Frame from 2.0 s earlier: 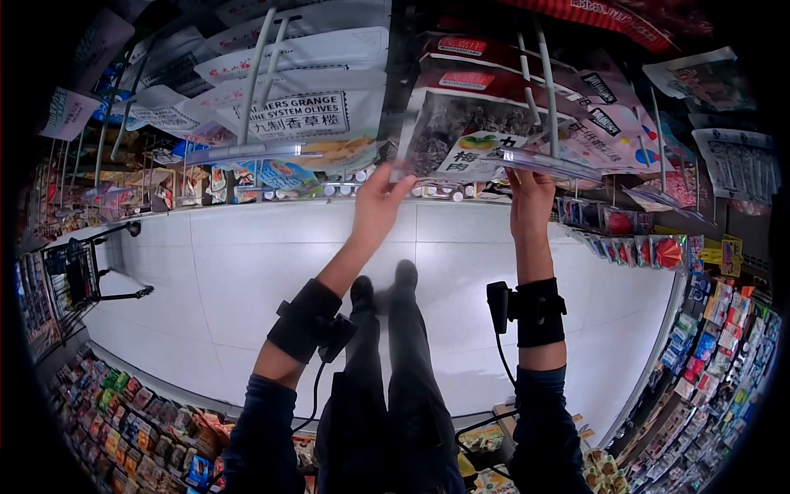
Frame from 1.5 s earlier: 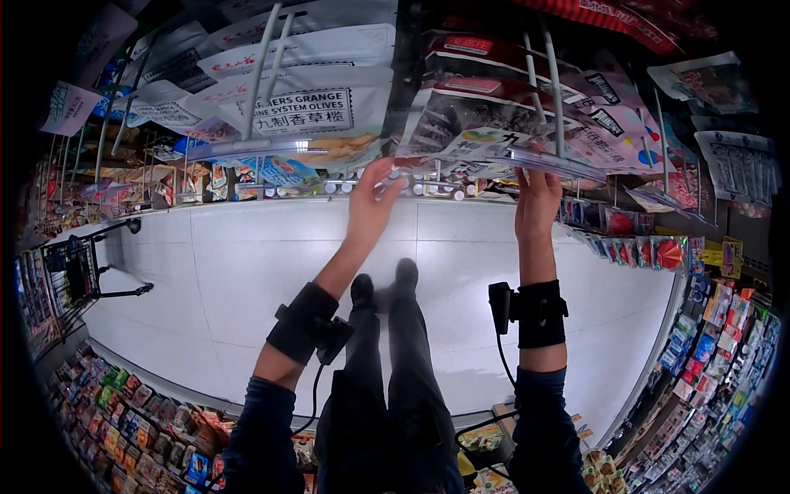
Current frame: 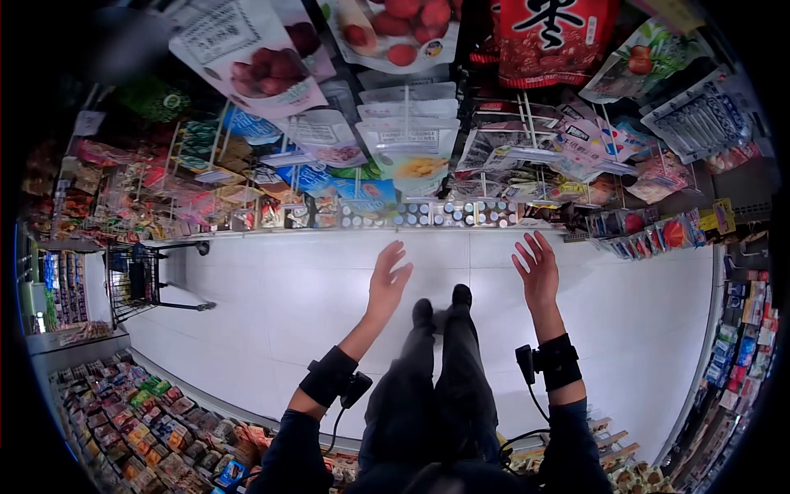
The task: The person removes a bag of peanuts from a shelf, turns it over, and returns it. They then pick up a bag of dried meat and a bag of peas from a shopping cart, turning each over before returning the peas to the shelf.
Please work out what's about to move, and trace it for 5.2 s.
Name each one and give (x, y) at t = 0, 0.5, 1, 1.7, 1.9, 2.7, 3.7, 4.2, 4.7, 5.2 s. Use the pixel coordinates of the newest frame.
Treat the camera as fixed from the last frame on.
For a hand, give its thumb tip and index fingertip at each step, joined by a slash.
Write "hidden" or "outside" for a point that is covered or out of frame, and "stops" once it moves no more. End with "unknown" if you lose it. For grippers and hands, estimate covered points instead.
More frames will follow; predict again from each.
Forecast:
left hand: (409, 267)/(398, 244) (363, 321)/(349, 292) (358, 355)/(337, 330) (328, 420)/(308, 407) (304, 432)/(287, 419) (224, 465)/(220, 458) (153, 415)/(154, 412) (129, 402)/(131, 400) (115, 387)/(116, 384) unknown
right hand: (548, 248)/(536, 234) (533, 293)/(514, 275) (556, 311)/(537, 293) (460, 333)/(439, 326) (404, 353)/(388, 347) (213, 404)/(214, 401) (134, 352)/(137, 355) (113, 350)/(116, 353) (99, 345)/(102, 348) (86, 321)/(88, 323)

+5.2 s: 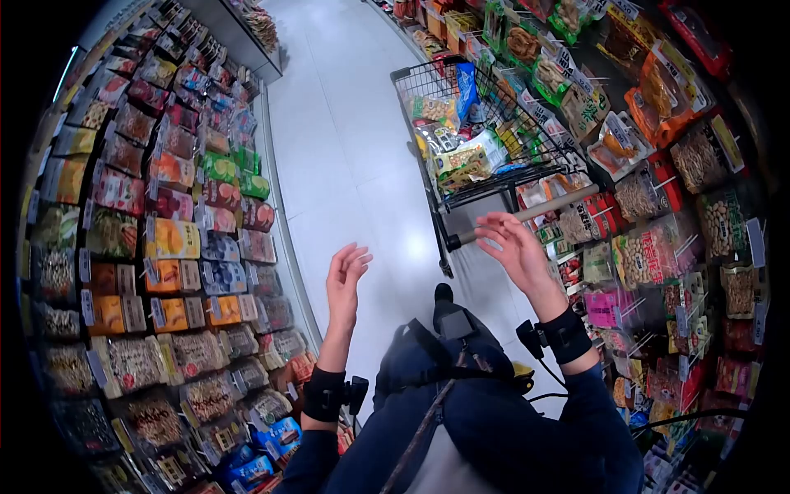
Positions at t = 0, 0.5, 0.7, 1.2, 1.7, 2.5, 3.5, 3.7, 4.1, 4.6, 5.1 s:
green bag of peas: (485, 147) (485, 147) (485, 147) (485, 147) (485, 147) (485, 147) (485, 147) (485, 147) (484, 147) (486, 124) (482, 88)
right hand: (510, 223)/(492, 216) (477, 187)/(467, 181) (452, 163)/(445, 158) (394, 132)/(392, 129) (426, 119)/(424, 116) (457, 129)/(455, 127) (467, 137)/(463, 135) (469, 140)/(465, 139) (469, 140)/(462, 140) (470, 132)/(466, 130) (475, 91)/(478, 105)

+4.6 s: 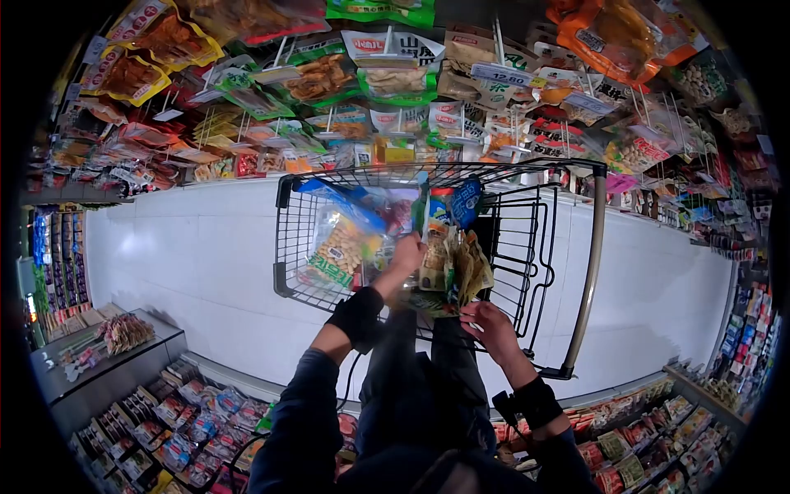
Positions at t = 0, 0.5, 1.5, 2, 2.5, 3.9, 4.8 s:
green bag of peas: (422, 222) (467, 287) (472, 329) (484, 349) (471, 345) (478, 336) (463, 337)
left hand: (424, 244)/(416, 242) (432, 327)/(435, 316) (365, 400)/(371, 370) (369, 397)/(392, 372) (368, 397)/(392, 377) (378, 417)/(362, 417) (369, 393)/(357, 402)
right hand: (484, 309)/(472, 306) (477, 315)/(472, 294) (525, 384)/(500, 357) (540, 399)/(520, 366) (538, 382)/(508, 356) (524, 360)/(502, 336) (506, 368)/(492, 352)

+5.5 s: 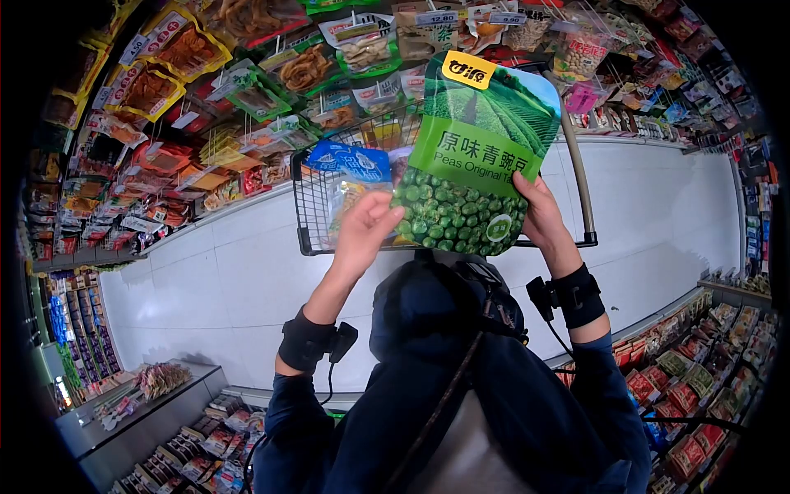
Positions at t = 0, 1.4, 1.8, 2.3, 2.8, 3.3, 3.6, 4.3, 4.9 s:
green bag of peas: (476, 154) (480, 164) (514, 170) (600, 198) (668, 251) (691, 283) (704, 281) (729, 209) (734, 192)
left hand: (400, 212)/(400, 203) (412, 196)/(412, 190) (446, 192)/(447, 189) (543, 210)/(544, 207) (634, 264)/(634, 259) (667, 288)/(666, 285) (685, 281)/(684, 279) (720, 201)/(720, 200) (725, 186)/(726, 184)
right hand: (518, 174)/(502, 159) (512, 182)/(500, 178) (544, 191)/(530, 185) (618, 220)/(604, 212) (674, 271)/(665, 260) (693, 300)/(687, 289) (703, 298)/(698, 288) (729, 229)/(723, 221) (736, 209)/(731, 203)

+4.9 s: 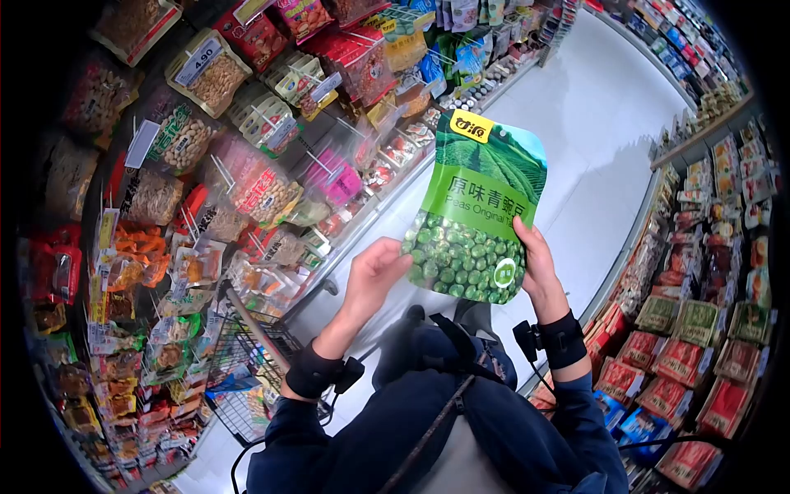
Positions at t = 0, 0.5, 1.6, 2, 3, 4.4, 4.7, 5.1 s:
green bag of peas: (476, 206) (555, 141) (526, 56) (487, 31) outside (499, 2) (501, 6) (502, 10)
left hand: (408, 263)/(407, 257) (516, 187)/(514, 184) (497, 73)/(502, 78) (459, 46)/(462, 50) (481, 16)/(485, 20) (506, 25)/(506, 31) (504, 22)/(496, 22) (495, 16)/(490, 19)
right hand: (518, 218)/(501, 214) (581, 153)/(563, 152) (549, 63)/(539, 65) (513, 39)/(503, 44) (517, 7)/(505, 7) (525, 9)/(510, 8) (528, 12)/(511, 11) (518, 3)/(512, 15)

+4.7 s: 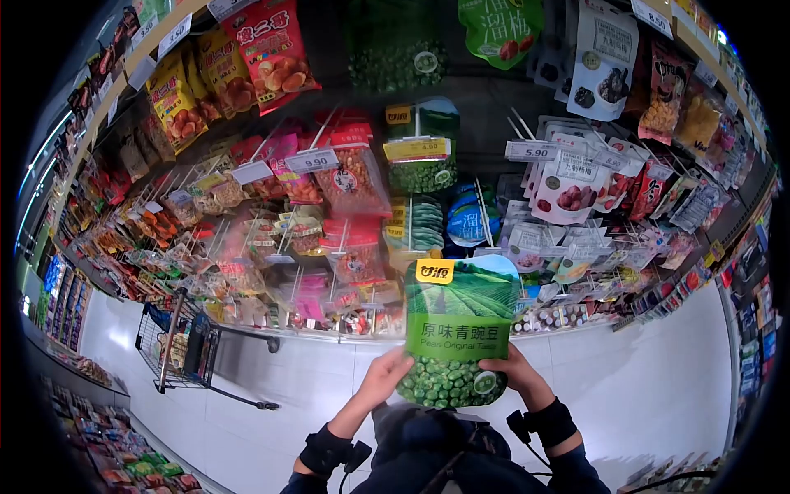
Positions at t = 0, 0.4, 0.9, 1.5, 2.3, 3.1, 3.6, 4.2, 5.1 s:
green bag of peas: (458, 331) (452, 337) (454, 339) (460, 343) (471, 349) (467, 351) (461, 348) (431, 291) (413, 202)
left hand: (410, 363)/(416, 349) (404, 349)/(416, 340) (407, 348)/(420, 341) (417, 349)/(427, 338) (441, 317)/(442, 310) (427, 318)/(439, 327) (412, 311)/(434, 320) (397, 269)/(400, 260) (410, 174)/(411, 169)
right hand: (481, 365)/(476, 341) (492, 341)/(474, 345) (496, 338)/(476, 344) (492, 356)/(481, 348) (496, 369)/(487, 355) (508, 314)/(498, 307) unknown

